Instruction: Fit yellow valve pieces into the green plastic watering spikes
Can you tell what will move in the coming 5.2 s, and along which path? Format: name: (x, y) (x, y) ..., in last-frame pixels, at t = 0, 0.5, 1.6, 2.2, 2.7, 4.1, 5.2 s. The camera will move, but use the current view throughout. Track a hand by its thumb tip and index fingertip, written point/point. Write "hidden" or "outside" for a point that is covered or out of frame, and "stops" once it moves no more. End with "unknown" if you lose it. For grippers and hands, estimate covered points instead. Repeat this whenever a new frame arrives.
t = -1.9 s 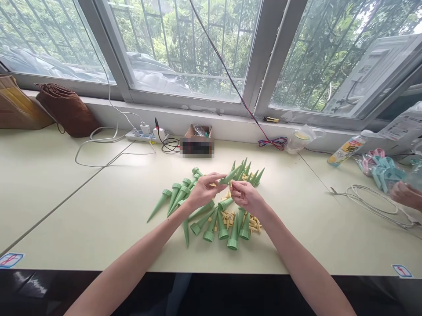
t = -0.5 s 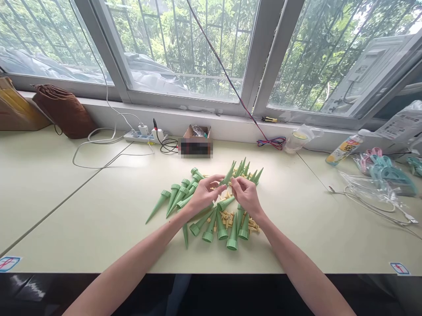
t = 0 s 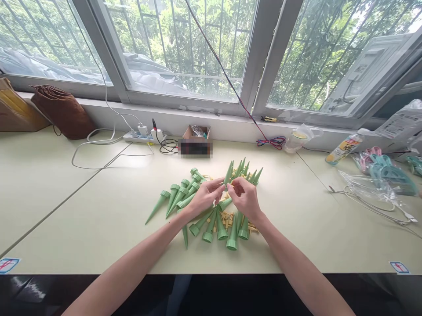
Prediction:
green plastic watering spike: (228, 176) (228, 176) (230, 175) (230, 175) (230, 176) (230, 176) (218, 185)
small yellow valve piece: (228, 184) (228, 185) (229, 185) (229, 185) (229, 185) (229, 185) (212, 188)
left hand: (227, 187)/(231, 179) (226, 187)/(233, 182) (226, 186)/(233, 191) (226, 186)/(233, 187) (227, 187)/(234, 184) (227, 188)/(234, 184) (221, 190)/(218, 190)
right hand: (228, 186)/(232, 191) (228, 187)/(230, 191) (225, 186)/(230, 190) (226, 186)/(229, 181) (227, 188)/(228, 182) (226, 188)/(231, 179) (233, 184)/(232, 187)

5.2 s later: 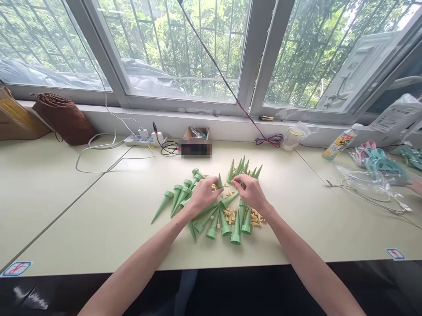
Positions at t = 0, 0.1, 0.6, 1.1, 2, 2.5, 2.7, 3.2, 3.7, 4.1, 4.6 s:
green plastic watering spike: (220, 183) (219, 185) (219, 184) (220, 184) (216, 176) (218, 174) (218, 174) (220, 175) stops
small yellow valve piece: hidden hidden (226, 190) (226, 191) (234, 180) (229, 181) stops
left hand: (222, 189)/(219, 189) (222, 190)/(219, 190) (222, 189)/(219, 188) (223, 189)/(220, 185) (220, 182)/(219, 183) (223, 179)/(224, 177) (222, 179)/(223, 177) (223, 181)/(225, 181) stops
right hand: (234, 182)/(233, 185) (233, 186)/(233, 189) (226, 192)/(231, 194) (227, 192)/(231, 195) (234, 181)/(235, 183) (233, 182)/(232, 182) (233, 182)/(233, 182) (231, 184)/(229, 183) stops

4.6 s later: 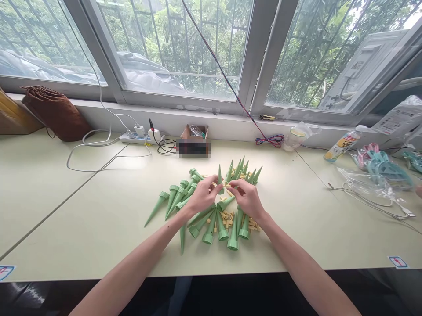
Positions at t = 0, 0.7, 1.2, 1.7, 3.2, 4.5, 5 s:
right hand: (229, 187)/(227, 187) (229, 186)/(228, 189) (227, 189)/(227, 185) (228, 189)/(227, 187) (227, 189)/(228, 186) (230, 187)/(228, 192) (230, 187)/(230, 196)

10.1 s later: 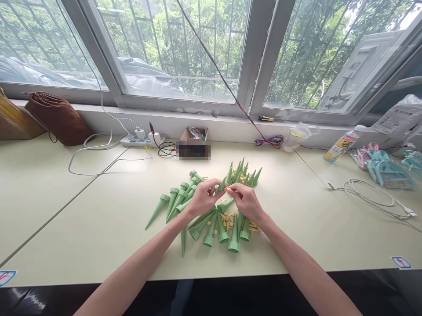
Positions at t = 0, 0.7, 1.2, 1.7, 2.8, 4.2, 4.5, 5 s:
green plastic watering spike: (222, 185) (215, 178) (217, 164) (218, 171) (199, 182) (201, 191) (202, 186) (202, 183)
small yellow valve piece: (227, 188) (220, 177) (222, 165) hidden hidden hidden hidden hidden
left hand: (226, 191)/(226, 191) (219, 182)/(218, 180) (223, 166)/(218, 166) (221, 173)/(219, 174) (198, 172)/(199, 174) (205, 181)/(210, 181) (209, 188)/(209, 186) (208, 182)/(209, 180)
right hand: (229, 190)/(228, 195) (225, 191)/(226, 200) (223, 191)/(228, 202) (222, 192)/(229, 202) (226, 192)/(232, 203) (231, 190)/(234, 201) stops

